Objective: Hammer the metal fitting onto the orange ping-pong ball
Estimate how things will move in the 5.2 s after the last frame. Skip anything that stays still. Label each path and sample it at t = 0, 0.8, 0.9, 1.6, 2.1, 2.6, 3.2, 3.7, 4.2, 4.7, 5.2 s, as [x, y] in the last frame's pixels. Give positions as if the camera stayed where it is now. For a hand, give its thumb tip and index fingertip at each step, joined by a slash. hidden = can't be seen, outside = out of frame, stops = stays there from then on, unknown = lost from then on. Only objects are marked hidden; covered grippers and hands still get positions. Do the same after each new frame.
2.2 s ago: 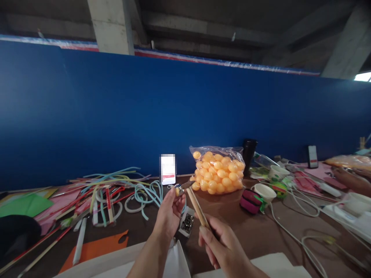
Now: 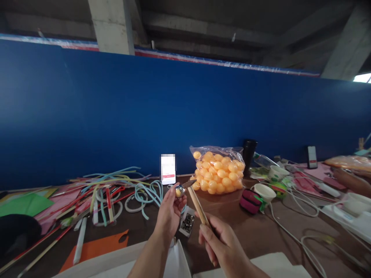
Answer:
right hand: [201, 222]/[195, 217] [199, 223]/[194, 221] [200, 223]/[194, 220] [198, 223]/[193, 223] [199, 223]/[193, 220] [197, 227]/[192, 227] [198, 224]/[194, 225] [199, 223]/[194, 223] [202, 222]/[195, 218] [199, 223]/[194, 222] [199, 224]/[194, 228]

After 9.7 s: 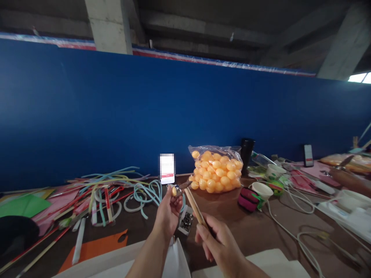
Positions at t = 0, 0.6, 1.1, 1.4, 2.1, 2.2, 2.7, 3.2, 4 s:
wooden-handled hammer: [197, 211] [197, 212] [195, 213] [195, 212] [207, 212] [205, 215] [204, 220] [201, 223] [201, 222]
right hand: [198, 223]/[193, 221] [197, 223]/[192, 222] [196, 224]/[191, 222] [196, 224]/[191, 221] [206, 218]/[200, 208] [207, 222]/[200, 210] [206, 230]/[200, 217] [205, 228]/[199, 218] [182, 182]/[180, 177]

